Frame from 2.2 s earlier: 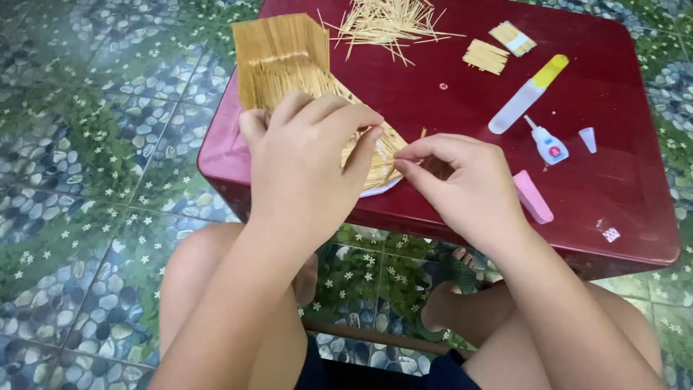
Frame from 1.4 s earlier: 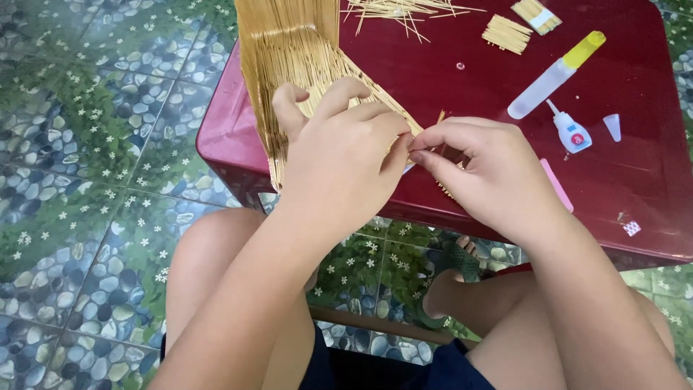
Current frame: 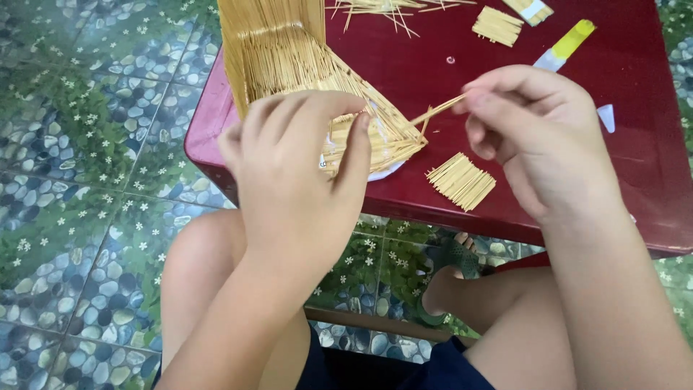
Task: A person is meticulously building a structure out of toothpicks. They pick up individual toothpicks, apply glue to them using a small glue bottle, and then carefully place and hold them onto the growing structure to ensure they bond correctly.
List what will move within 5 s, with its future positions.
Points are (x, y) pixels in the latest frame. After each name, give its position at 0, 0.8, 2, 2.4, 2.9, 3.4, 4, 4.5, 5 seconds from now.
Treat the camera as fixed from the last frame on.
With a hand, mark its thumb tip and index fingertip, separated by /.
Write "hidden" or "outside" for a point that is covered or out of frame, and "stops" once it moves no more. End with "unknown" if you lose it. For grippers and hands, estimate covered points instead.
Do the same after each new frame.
small bunch of toothpicks: (440, 109) (437, 120) (426, 124) (425, 127) (418, 130) (418, 134) (417, 137) (423, 132) (426, 135)
left hand: (359, 121)/(362, 115) (408, 142)/(409, 128) (368, 120)/(375, 118) (372, 129)/(378, 126) (379, 136)/(381, 124) (383, 142)/(382, 128) (383, 143)/(387, 134) (380, 139)/(385, 137) (383, 141)/(385, 140)
right hand: (469, 97)/(469, 91) (481, 115)/(477, 113) (465, 146)/(465, 126) (457, 137)/(460, 125) (458, 133)/(456, 126) (458, 137)/(456, 132) (458, 142)/(461, 132) (451, 146)/(453, 126) (449, 139)/(456, 128)

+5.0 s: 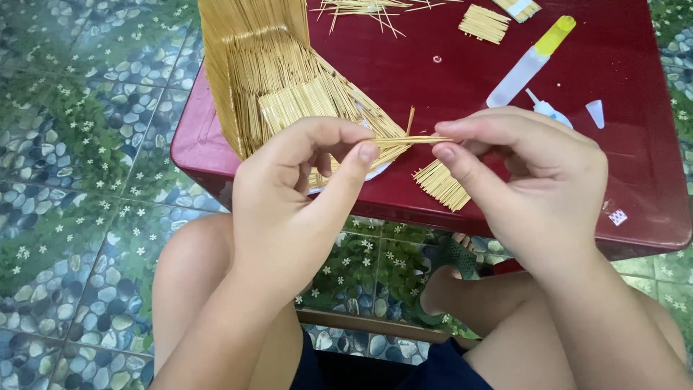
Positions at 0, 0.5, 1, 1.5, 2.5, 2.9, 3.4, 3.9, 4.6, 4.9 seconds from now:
small bunch of toothpicks: (412, 140) (409, 143) (407, 145) (413, 146) (415, 138) (386, 149) hidden hidden hidden hidden
left hand: (367, 148)/(370, 147) (373, 151)/(373, 146) (378, 153)/(382, 145) (375, 154)/(381, 150) (376, 152)/(378, 156) (359, 133)/(361, 139) (378, 138)/(379, 146) (376, 141)/(381, 148) (370, 143)/(377, 154) (367, 142)/(370, 157)
right hand: (436, 143)/(442, 132) (440, 138)/(443, 144) (444, 141)/(444, 144) (439, 144)/(449, 145) (431, 138)/(435, 128) (398, 141)/(396, 139) (386, 150)/(381, 153) (386, 151)/(379, 155) (385, 156)/(374, 154) (380, 154)/(375, 157)

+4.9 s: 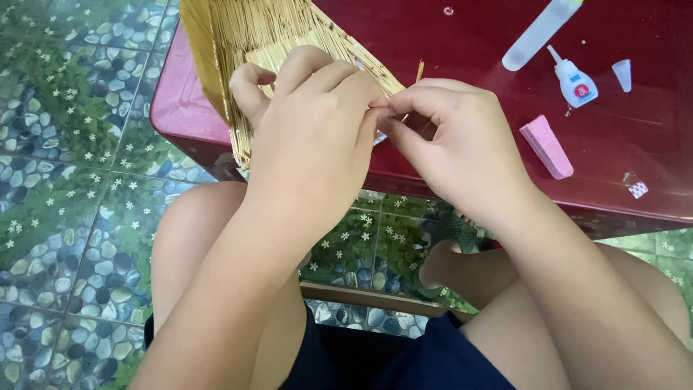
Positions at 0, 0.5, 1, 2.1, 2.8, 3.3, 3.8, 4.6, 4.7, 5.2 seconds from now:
small white glue bottle: (575, 83) (575, 83) (575, 83) (575, 83) (575, 83) (575, 83) (581, 81) (537, 64) (578, 51) (437, 133)
left hand: (367, 103)/(370, 121) (349, 116)/(367, 118) (342, 121)/(362, 120) (364, 110)/(376, 109) (367, 107)/(370, 118) (367, 111)/(370, 127) (366, 115)/(372, 126) (341, 116)/(362, 131) (332, 123)/(354, 140) (344, 113)/(357, 134)
right hand: (382, 119)/(376, 122) (383, 124)/(379, 121) (381, 127)/(379, 124) (383, 119)/(384, 130) (378, 121)/(380, 126) outside/(593, 25) (567, 86)/(576, 84) (539, 88)/(522, 74) (582, 70)/(553, 67) (437, 136)/(435, 122)

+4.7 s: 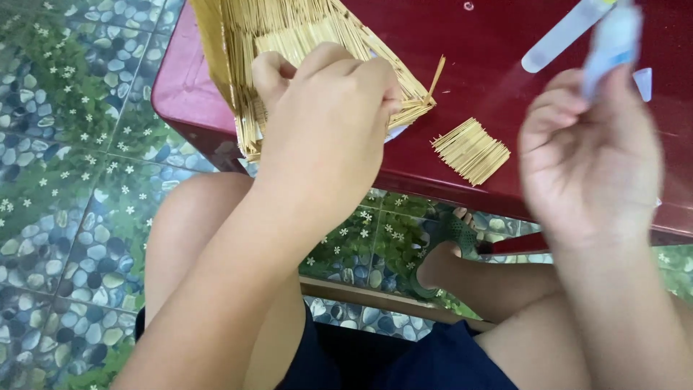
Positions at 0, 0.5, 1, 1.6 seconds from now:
small white glue bottle: (612, 49) (455, 128) (434, 139) (431, 139)
left hand: (349, 111)/(372, 130) (362, 101)/(375, 123) (360, 98)/(373, 122) (367, 94)/(379, 115)
right hand: (617, 68)/(584, 65) (457, 131)/(456, 117) (442, 140)/(441, 129) (431, 142)/(435, 129)

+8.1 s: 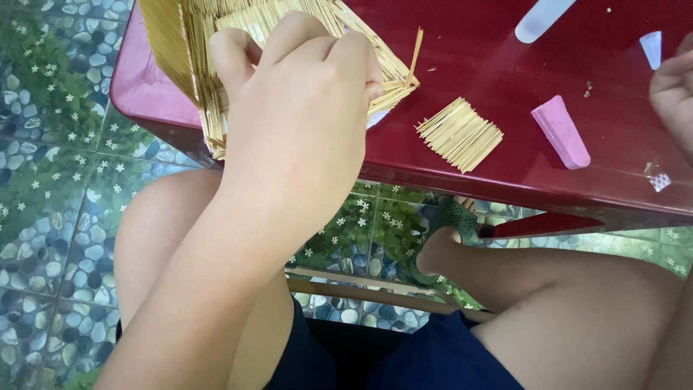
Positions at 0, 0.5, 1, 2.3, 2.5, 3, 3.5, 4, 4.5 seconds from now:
left hand: (320, 93)/(350, 100) (326, 89)/(350, 101) (344, 75)/(357, 96) (354, 78)/(354, 99) (350, 75)/(355, 99) (353, 82)/(358, 97) (359, 81)/(360, 96) (368, 87)/(363, 91) (367, 90)/(362, 93)

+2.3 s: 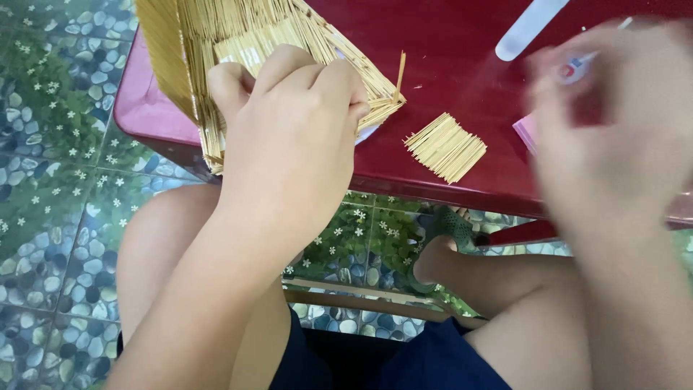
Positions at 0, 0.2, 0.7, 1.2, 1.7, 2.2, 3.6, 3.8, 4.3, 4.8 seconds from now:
left hand: (341, 98)/(342, 117) (337, 96)/(343, 118) (340, 102)/(345, 116) (346, 101)/(347, 115) (355, 106)/(350, 110) (354, 109)/(349, 112) (353, 113)/(351, 106) (346, 105)/(347, 107) (355, 114)/(350, 112) (352, 114)/(350, 115)
right hand: (545, 55)/(568, 51) (436, 111)/(433, 114) (368, 117)/(374, 132) (364, 118)/(375, 142) (362, 117)/(370, 136) (360, 116)/(382, 146) (362, 114)/(388, 147) (361, 115)/(374, 145) (364, 116)/(368, 142) (359, 120)/(362, 137)

